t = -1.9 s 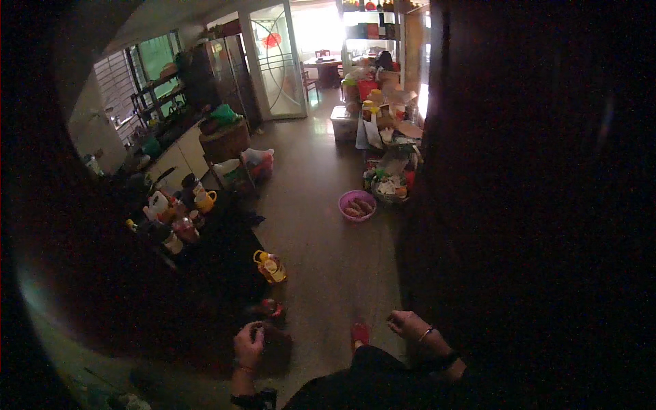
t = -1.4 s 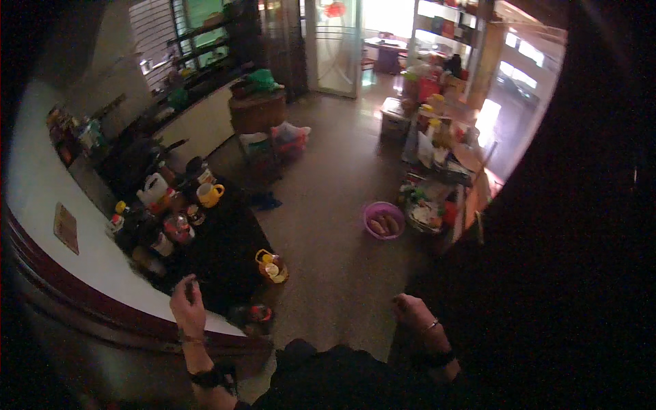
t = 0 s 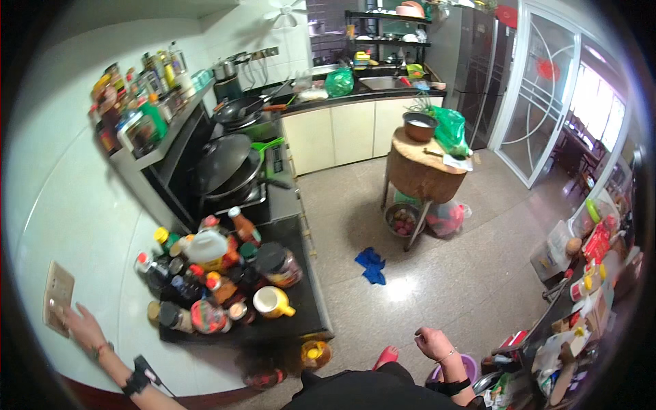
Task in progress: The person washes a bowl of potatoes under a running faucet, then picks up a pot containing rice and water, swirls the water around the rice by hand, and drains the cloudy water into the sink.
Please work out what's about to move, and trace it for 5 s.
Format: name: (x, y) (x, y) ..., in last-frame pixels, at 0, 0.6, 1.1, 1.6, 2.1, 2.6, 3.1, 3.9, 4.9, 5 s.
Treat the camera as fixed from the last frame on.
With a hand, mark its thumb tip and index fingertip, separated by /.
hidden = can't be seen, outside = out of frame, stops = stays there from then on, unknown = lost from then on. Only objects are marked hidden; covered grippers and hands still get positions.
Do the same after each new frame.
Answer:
left hand: (72, 310)/(60, 307) (234, 215)/(228, 204) (320, 129)/(319, 125) (329, 110)/(330, 111) (327, 90)/(328, 91) (340, 85)/(342, 86) (354, 77)/(356, 79) (373, 93)/(374, 95) stops
right hand: (418, 338)/(419, 335) (420, 256)/(420, 253) (412, 196)/(412, 194) (374, 132)/(372, 131) (349, 108)/(348, 108) (364, 97)/(364, 97) (378, 89)/(379, 90) (391, 91)/(393, 92) (392, 101)/(393, 99) (393, 97)/(394, 95)

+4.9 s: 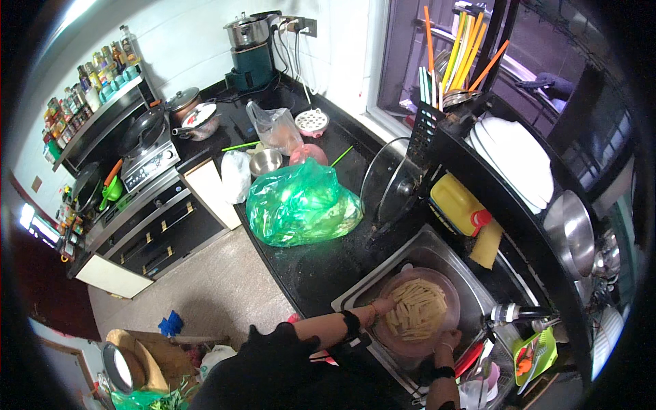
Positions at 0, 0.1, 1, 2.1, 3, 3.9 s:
pink plastic bowl of potato strips: (416, 311) (420, 312) (347, 282) (329, 271) stops
left hand: (399, 304)/(398, 308) (398, 305)/(397, 309) (311, 263)/(315, 265) (431, 302)/(438, 308) (445, 309)/(443, 317) (451, 301)/(448, 308)
right hand: (446, 332)/(452, 331) (451, 335)/(456, 334) (388, 320)/(393, 320) (488, 342)/(487, 343) (449, 296)/(434, 293) (446, 302)/(437, 304)

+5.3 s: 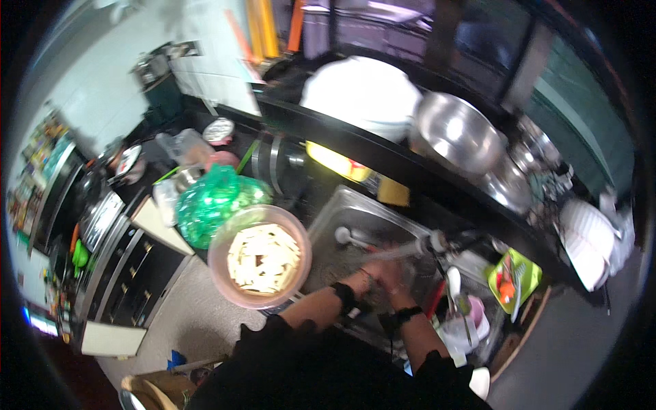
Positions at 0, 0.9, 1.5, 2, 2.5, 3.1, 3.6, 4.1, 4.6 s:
left hand: (381, 270)/(382, 265) (382, 269)/(382, 267) (393, 244)/(392, 238) (397, 267)/(396, 266) (384, 236)/(391, 239) (379, 230)/(387, 234) (371, 262)/(372, 259) (384, 245)/(390, 250) (378, 281)/(369, 280)
right hand: (360, 257)/(358, 247) (374, 250)/(371, 252) (392, 226)/(372, 226) (391, 230)/(365, 235) (378, 230)/(360, 235) (377, 232)/(364, 236) (366, 255)/(365, 250) (384, 241)/(370, 243) (440, 255)/(431, 253)

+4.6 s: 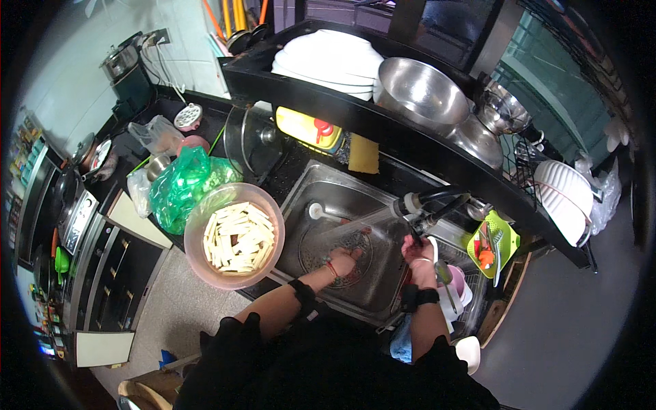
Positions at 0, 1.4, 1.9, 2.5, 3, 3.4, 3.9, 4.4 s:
dark pot of rice: (129, 405) (129, 405) (129, 405) (129, 405) (129, 405) (129, 405) (129, 405) outside
left hand: (365, 261)/(355, 262) (310, 225)/(351, 231) (314, 214)/(360, 225) (321, 214)/(354, 215) (355, 252)/(368, 251) (306, 267)/(310, 279) (153, 360)/(161, 356) outside/(164, 409)
right hand: (424, 237)/(415, 235) (329, 245)/(339, 229) (343, 245)/(346, 225) (334, 249)/(342, 227) (351, 236)/(352, 226) (381, 242)/(373, 244) (312, 284)/(316, 273) (215, 323)/(212, 313)

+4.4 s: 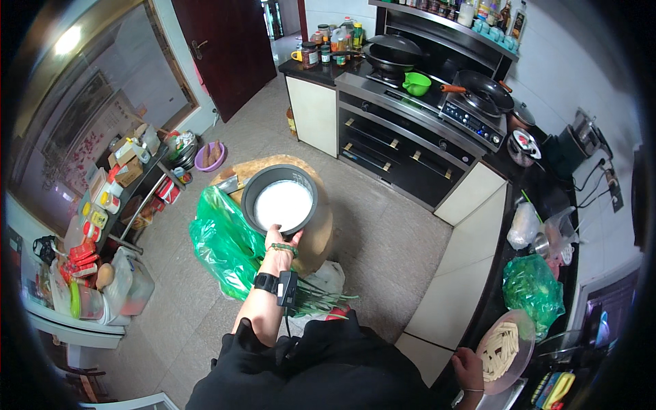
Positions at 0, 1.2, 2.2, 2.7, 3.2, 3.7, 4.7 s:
dark pot of rice: (281, 202) (379, 270) outside outside outside outside outside
left hand: (279, 224)/(284, 223) (333, 285)/(339, 280) (413, 399)/(416, 394) (425, 407)/(429, 401) (427, 402)/(431, 399) (429, 404)/(433, 398) (434, 406)/(439, 404)
right hand: (453, 358)/(458, 351) (440, 360)/(446, 352) outside outside (436, 409)/(458, 398) outside/(431, 398) (431, 408)/(447, 396)

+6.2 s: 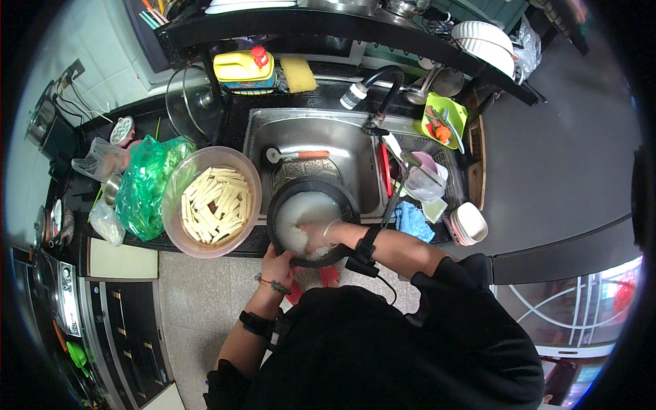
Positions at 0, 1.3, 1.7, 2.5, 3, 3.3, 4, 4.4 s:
right hand: (309, 254)/(297, 228) (307, 238)/(295, 218) (315, 254)/(299, 230) (313, 256)/(296, 232) (314, 247)/(299, 218) (314, 249)/(299, 236) (317, 247)/(294, 229) (311, 235)/(305, 225)

